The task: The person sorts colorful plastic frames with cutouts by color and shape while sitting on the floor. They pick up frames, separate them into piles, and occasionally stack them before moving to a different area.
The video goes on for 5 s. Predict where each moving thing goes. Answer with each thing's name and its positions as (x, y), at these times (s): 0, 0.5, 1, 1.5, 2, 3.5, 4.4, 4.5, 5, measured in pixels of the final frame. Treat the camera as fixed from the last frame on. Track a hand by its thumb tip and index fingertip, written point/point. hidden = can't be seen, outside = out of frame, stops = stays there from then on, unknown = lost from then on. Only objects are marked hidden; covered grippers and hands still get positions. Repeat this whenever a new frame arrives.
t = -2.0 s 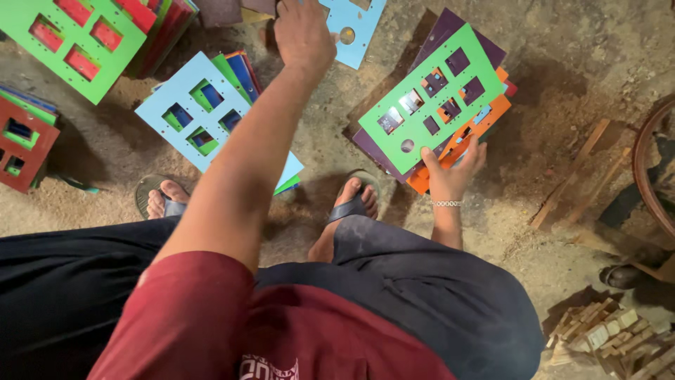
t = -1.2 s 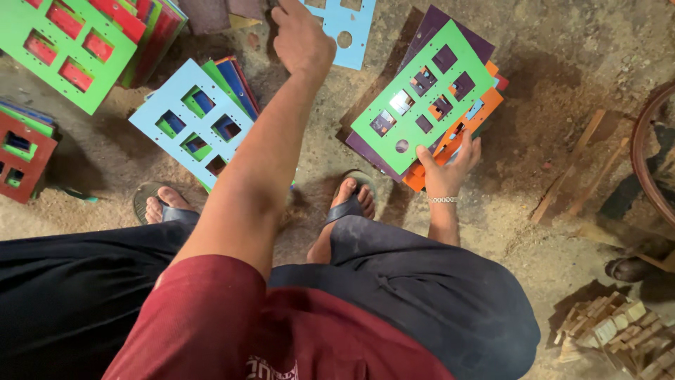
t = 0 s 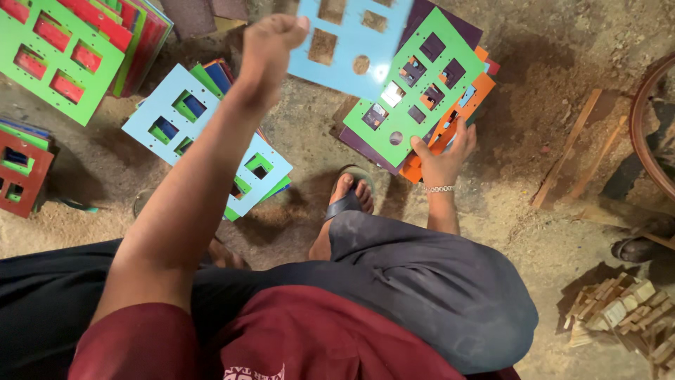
light blue cutout panel: (350, 34) (404, 77) (434, 102) (427, 96) (423, 93) hidden hidden hidden (391, 76)
stack of multicolored cutout panels: (418, 95) (426, 102) (434, 105) (426, 98) (422, 96) (422, 106) (416, 108) (421, 109) (390, 78)
left hand: (308, 22)/(311, 30) (390, 96)/(369, 66) (412, 118)/(387, 85) (404, 111)/(378, 67) (403, 112)/(378, 66) (381, 134)/(366, 49) (382, 144)/(369, 36) (389, 139)/(380, 47) (386, 49)/(363, 41)
right hand: (414, 141)/(462, 117) (456, 125)/(457, 122) (443, 116)/(451, 111) (442, 110)/(440, 96) (432, 104)/(441, 100) (396, 140)/(450, 79) (422, 130)/(448, 77) (396, 121)/(442, 76) (391, 96)/(400, 74)

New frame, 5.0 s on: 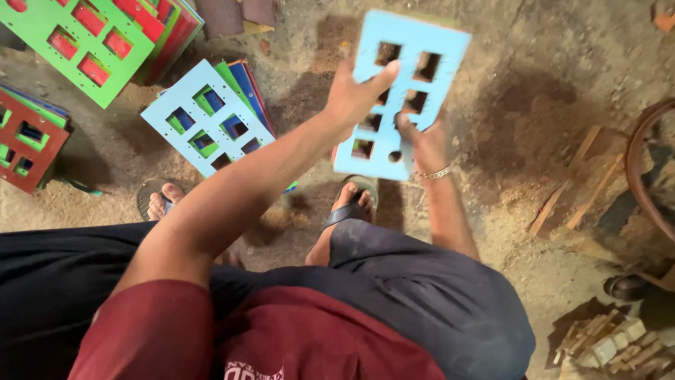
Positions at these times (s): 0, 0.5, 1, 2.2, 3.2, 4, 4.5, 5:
light blue cutout panel: (401, 95) (373, 57) (361, 51) (390, 2) stops
stack of multicolored cutout panels: (400, 97) (372, 59) (361, 53) (385, 2) stops
left hand: (398, 68)/(377, 60) (353, 14)/(327, 34) (330, 75)/(303, 41) (229, 367)/(224, 335) unknown
right hand: (398, 113)/(409, 95) (375, 67)/(399, 46) (345, 109)/(366, 53) (318, 269)/(335, 233) unknown

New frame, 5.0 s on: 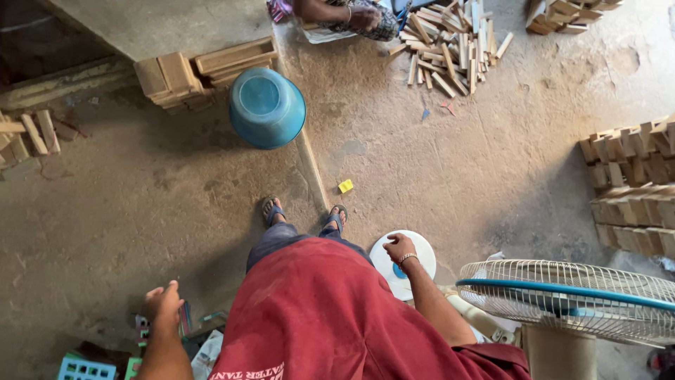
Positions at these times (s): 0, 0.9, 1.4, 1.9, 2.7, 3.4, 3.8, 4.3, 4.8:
left hand: (177, 272)/(163, 279) (160, 336)/(157, 357) (184, 320)/(171, 329) (189, 313)/(168, 330) (188, 308)/(165, 323) (171, 329)/(110, 363) (179, 322)/(121, 355) (184, 320)/(125, 349) (185, 320)/(129, 346)
right hand: (380, 242)/(384, 234) (399, 230)/(389, 218) (405, 210)/(394, 200) (386, 168)/(373, 162) (390, 187)/(378, 179) (398, 227)/(389, 217) (400, 227)/(391, 217) (398, 230)/(388, 218) (400, 225)/(390, 215)

